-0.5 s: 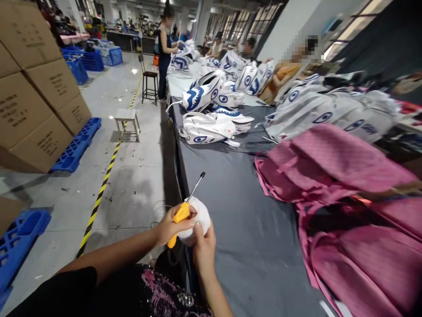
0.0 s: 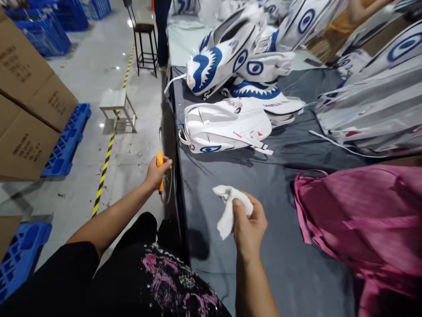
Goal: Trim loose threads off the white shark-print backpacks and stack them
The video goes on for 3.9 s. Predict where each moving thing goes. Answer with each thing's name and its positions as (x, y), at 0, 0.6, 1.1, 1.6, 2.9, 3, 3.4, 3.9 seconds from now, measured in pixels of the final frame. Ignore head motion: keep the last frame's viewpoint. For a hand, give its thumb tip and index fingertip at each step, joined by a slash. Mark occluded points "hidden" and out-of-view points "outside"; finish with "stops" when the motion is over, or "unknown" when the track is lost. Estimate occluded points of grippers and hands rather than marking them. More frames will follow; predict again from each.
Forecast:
yellow long-necked lighter: (160, 159) (190, 113) (188, 116) stops
white wiping cloth: (230, 208) (203, 120) (193, 123) (194, 126) (192, 134) (195, 133) (191, 134) (200, 132)
white shark-print backpack: (224, 126) (230, 121) (233, 123) (232, 125) (228, 133) (228, 132) (226, 132) (223, 133)
left hand: (173, 163)/(166, 162) (194, 118)/(189, 114) (193, 120)/(188, 117) (192, 121)/(188, 117) (193, 126)/(190, 120) stops
right hand: (235, 202)/(239, 197) (202, 120)/(205, 119) (191, 127)/(189, 129) (193, 126)/(191, 131) (198, 129)/(197, 132) (199, 129)/(198, 133) (197, 130)/(195, 132) (203, 128)/(203, 130)

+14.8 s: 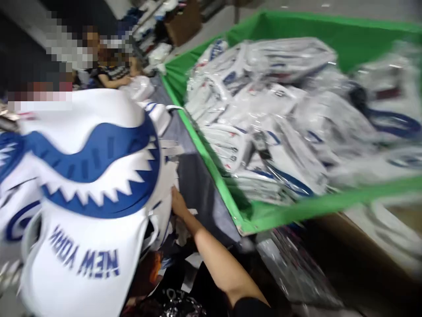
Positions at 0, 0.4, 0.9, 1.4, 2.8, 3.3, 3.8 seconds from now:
yellow long-necked lighter: hidden hidden hidden outside (27, 251) (19, 255) (10, 260)
clear plastic bag: hidden hidden hidden hidden (77, 189) (62, 175) (9, 199)

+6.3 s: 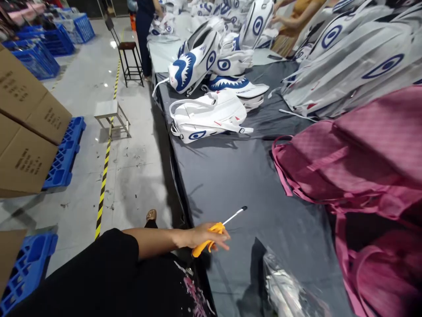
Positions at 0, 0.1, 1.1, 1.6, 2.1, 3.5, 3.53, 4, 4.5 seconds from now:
yellow long-necked lighter: (217, 230) (202, 209) (196, 112) (192, 109) hidden (185, 114) (185, 114) (185, 114) hidden
white shark-print backpack: (208, 116) (208, 116) (208, 116) (208, 116) (217, 110) (219, 113) (219, 113) (219, 113) (216, 110)
green pen-shaped tool: hidden hidden (183, 114) (176, 107) (170, 101) (170, 103) stops
left hand: (230, 236)/(229, 236) (208, 219)/(214, 223) (179, 111)/(182, 110) unknown

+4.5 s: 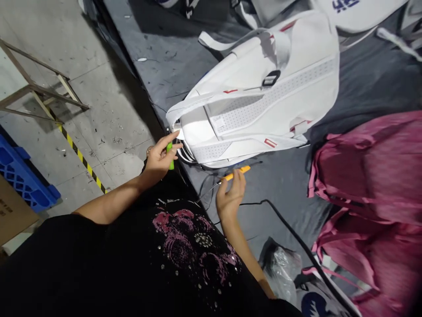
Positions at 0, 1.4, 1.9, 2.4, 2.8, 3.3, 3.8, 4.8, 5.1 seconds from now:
white shark-print backpack: (257, 99) (262, 94) (264, 94) (270, 95) (268, 97) (269, 96) (268, 97) stops
green pen-shaped tool: (170, 153) (226, 135) (228, 138) (235, 148) (231, 150) (234, 148) (237, 147) (235, 146) (247, 147)
left hand: (177, 148)/(179, 133) (189, 134)/(188, 134) (189, 132)/(190, 126) (196, 134)/(201, 133) (198, 136)/(201, 134) (199, 139)/(202, 135) (200, 140)/(206, 138) (199, 141)/(202, 137) (199, 142)/(202, 138)

